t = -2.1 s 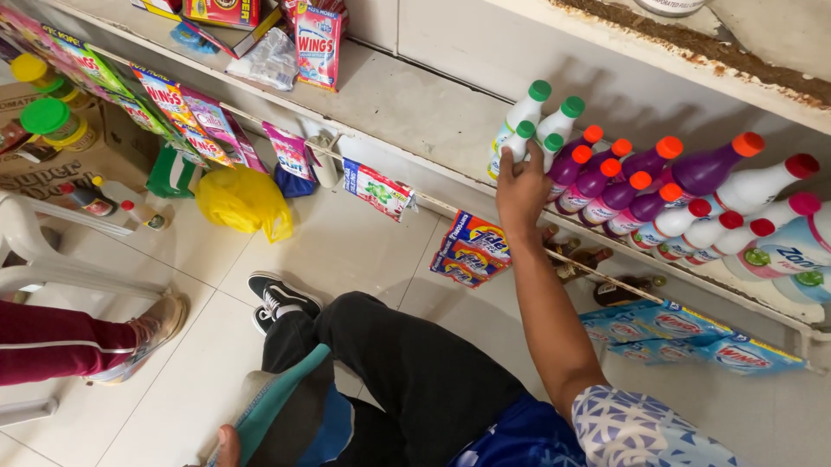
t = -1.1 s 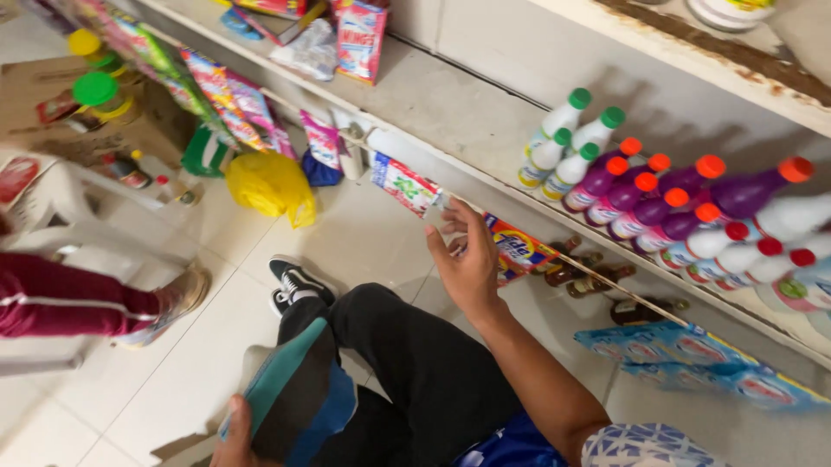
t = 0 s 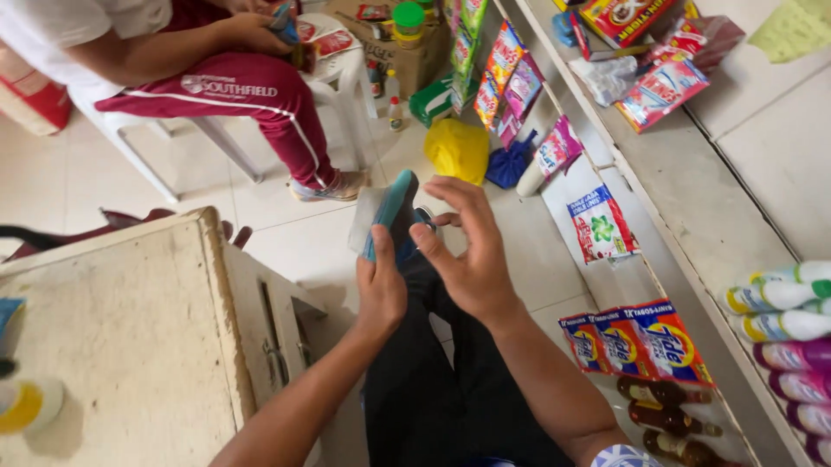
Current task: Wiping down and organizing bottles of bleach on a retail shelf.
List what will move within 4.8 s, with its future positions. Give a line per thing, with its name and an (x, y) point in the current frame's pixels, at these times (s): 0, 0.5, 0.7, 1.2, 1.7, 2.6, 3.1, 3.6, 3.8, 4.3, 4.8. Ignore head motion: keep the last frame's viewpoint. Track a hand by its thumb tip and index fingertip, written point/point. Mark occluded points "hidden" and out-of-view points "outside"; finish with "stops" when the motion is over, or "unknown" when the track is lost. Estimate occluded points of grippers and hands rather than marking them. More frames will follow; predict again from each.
gray, teal and blue cloth: (387, 218) (380, 186) (316, 280) (89, 423) (246, 376) (311, 284) (512, 161) (514, 185) (504, 198) (505, 196) (493, 192)
white bleach bottle with green cap: (23, 405) (23, 405) (23, 405) (23, 405) outside (350, 257) (549, 159) (535, 191) (530, 206) (533, 211) (520, 213)
left hand: (384, 223)/(401, 227) (346, 197)/(382, 185) (306, 307)/(322, 267) (110, 458)/(102, 394) (265, 404)/(266, 384) (329, 311)/(321, 256) (531, 167)/(526, 163) (536, 188)/(531, 180) (525, 202)/(528, 190) (514, 199)/(535, 204) (500, 191)/(527, 204)
right hand: (413, 229)/(426, 185) (406, 223)/(415, 186) (328, 264)/(330, 219) (48, 444)/outside outside (347, 300)/(347, 221) (526, 191)/(559, 156) (528, 218)/(555, 186) (526, 228)/(549, 186) (505, 238)/(541, 197) (504, 250)/(533, 206)

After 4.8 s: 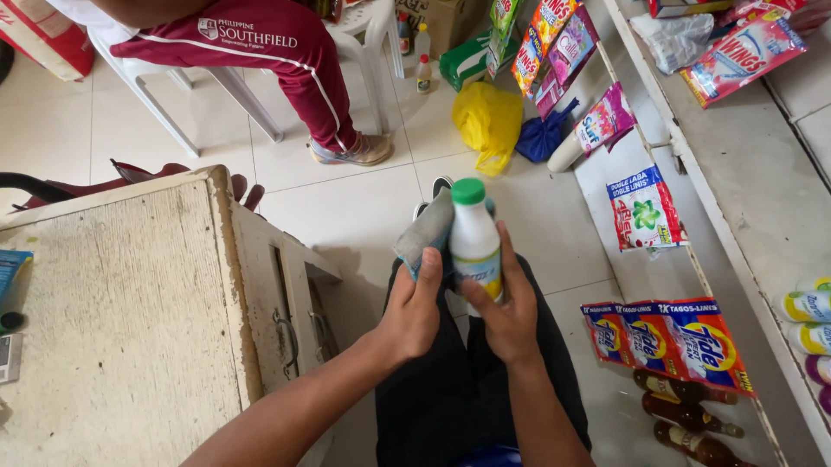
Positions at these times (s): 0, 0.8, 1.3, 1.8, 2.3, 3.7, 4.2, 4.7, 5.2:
white bleach bottle with green cap: (475, 244) (469, 268) (470, 261) (477, 260) (469, 263) (481, 262) (484, 253) stops
left hand: (430, 239)/(477, 244) (443, 251)/(482, 238) (435, 244)/(477, 240) (439, 241)/(479, 263) (441, 236)/(476, 233) (440, 244)/(484, 268) (449, 251)/(482, 242) (447, 246)/(490, 282) (437, 250)/(481, 258)
right hand: (456, 290)/(496, 230) (454, 304)/(481, 250) (457, 310)/(489, 247) (463, 302)/(492, 256) (457, 306)/(489, 258) (524, 274)/(503, 254) (481, 298)/(505, 251) (516, 277)/(508, 243) (505, 286)/(509, 248)

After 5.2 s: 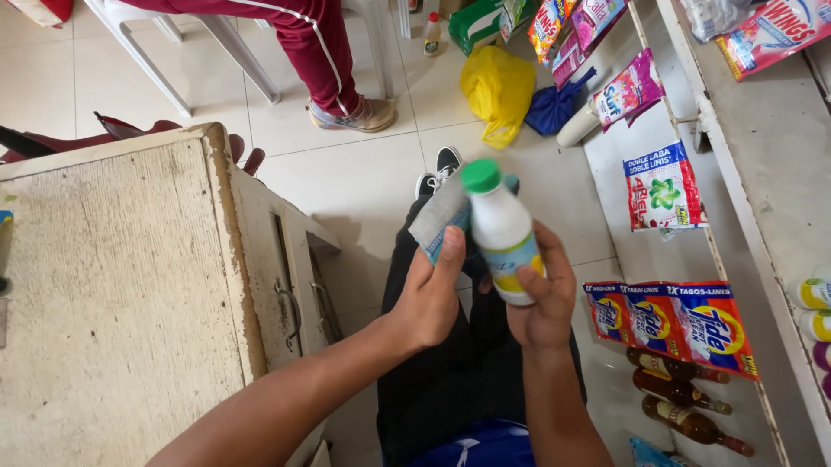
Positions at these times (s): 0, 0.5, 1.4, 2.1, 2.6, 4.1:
gray, teal and blue cloth: (440, 218) (439, 218) (456, 218) (432, 216) (442, 218) (467, 225)
white bleach bottle with green cap: (503, 232) (499, 227) (517, 220) (488, 243) (499, 233) (513, 231)
left hand: (453, 226)/(497, 236) (451, 223)/(501, 249) (465, 234)/(507, 266) (453, 223)/(488, 200) (467, 224)/(509, 251) (482, 250)/(510, 267)
right hand: (519, 266)/(524, 225) (490, 277)/(515, 227) (493, 272)/(535, 223) (476, 292)/(511, 229) (517, 272)/(513, 227) (505, 275)/(516, 228)

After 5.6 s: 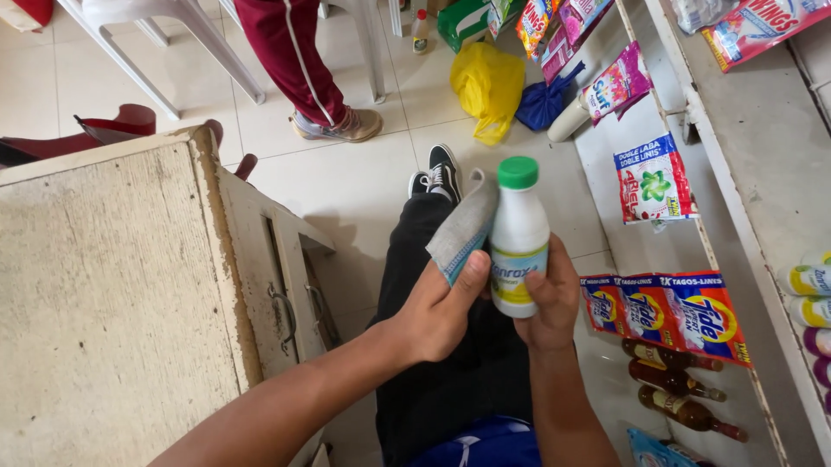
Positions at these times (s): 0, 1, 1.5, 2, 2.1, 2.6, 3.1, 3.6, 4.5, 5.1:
gray, teal and blue cloth: (462, 228) (439, 230) (442, 221) (450, 224) (463, 230) (485, 243) (498, 260) (486, 250) (460, 232) (489, 249)
white bleach bottle with green cap: (518, 236) (498, 261) (501, 247) (505, 252) (515, 247) (540, 229) (574, 237) (592, 234) (569, 251) (550, 230)
left hand: (479, 247)/(503, 283) (465, 247)/(507, 262) (467, 245)/(490, 210) (467, 249)/(488, 226) (475, 253)/(504, 283) (508, 262)/(524, 228) (528, 271)/(538, 308) (494, 230)/(509, 250) (483, 210)/(483, 229) (508, 265)/(527, 266)
right hand: (525, 281)/(528, 228) (508, 294)/(495, 245) (475, 304)/(508, 235) (487, 305)/(501, 248) (486, 300)/(507, 244) (509, 270)/(543, 224) (535, 272)/(581, 231) (533, 253)/(614, 223) (512, 264)/(590, 226) (501, 267)/(550, 233)

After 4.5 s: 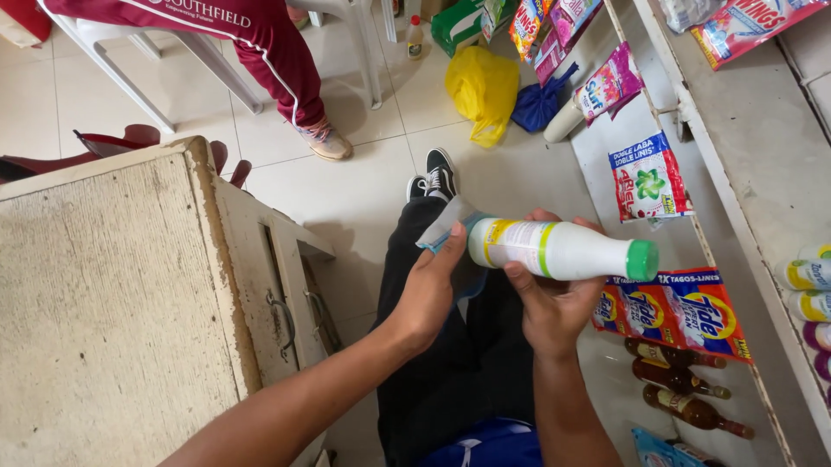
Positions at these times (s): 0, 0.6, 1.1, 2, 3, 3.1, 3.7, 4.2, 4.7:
gray, teal and blue cloth: (451, 233) (478, 249) (470, 247) (466, 238) (459, 233) (458, 233) (464, 247) (466, 245) (469, 233)
white bleach bottle with green cap: (558, 249) (540, 228) (526, 232) (518, 236) (509, 236) (508, 235) (518, 230) (524, 231) (542, 225)
left hand: (472, 211)/(474, 230) (497, 265)/(517, 265) (498, 253)/(525, 286) (482, 244)/(520, 277) (479, 233)/(515, 266) (476, 235)/(510, 266) (493, 239)/(520, 268) (491, 232)/(522, 262) (468, 237)/(501, 229)
right hand: (503, 264)/(578, 223) (494, 267)/(541, 232) (508, 272)/(553, 227) (479, 277)/(515, 237) (475, 277)/(521, 229) (479, 275)/(524, 227) (494, 266)/(534, 222) (488, 269)/(545, 224) (483, 267)/(548, 220)

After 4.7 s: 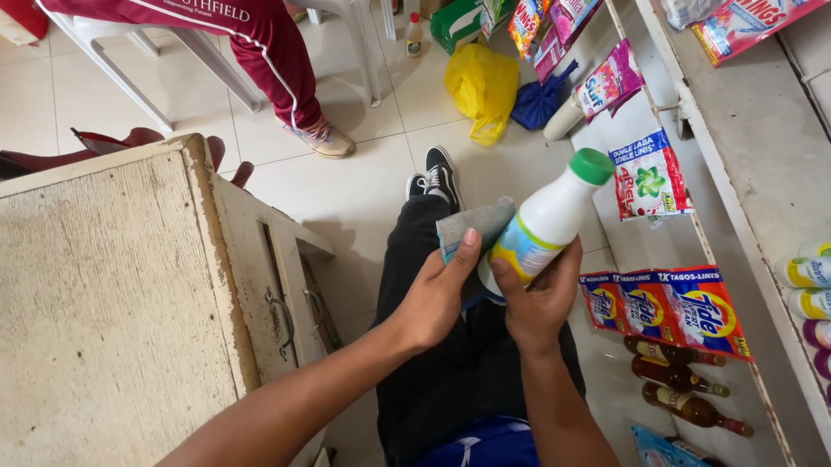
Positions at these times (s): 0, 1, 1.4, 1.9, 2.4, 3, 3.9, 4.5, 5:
gray, teal and blue cloth: (473, 231) (454, 233) (460, 231) (459, 230) (457, 230) (455, 230) (458, 229) (458, 229) (439, 219)
white bleach bottle with green cap: (545, 224) (503, 231) (516, 223) (514, 223) (512, 222) (511, 220) (513, 223) (513, 223) (492, 236)
left hand: (472, 235)/(505, 228) (480, 225)/(506, 272) (479, 228)/(505, 269) (475, 237)/(502, 278) (481, 223)/(507, 268) (481, 219)/(504, 268) (485, 223)/(509, 266) (486, 219)/(509, 267) (464, 206)/(498, 240)
right hand: (486, 266)/(552, 219) (474, 276)/(520, 222) (483, 265)/(535, 215) (482, 266)/(534, 215) (482, 266)/(532, 215) (481, 263)/(531, 213) (484, 264)/(532, 214) (484, 265)/(532, 215) (472, 283)/(516, 221)

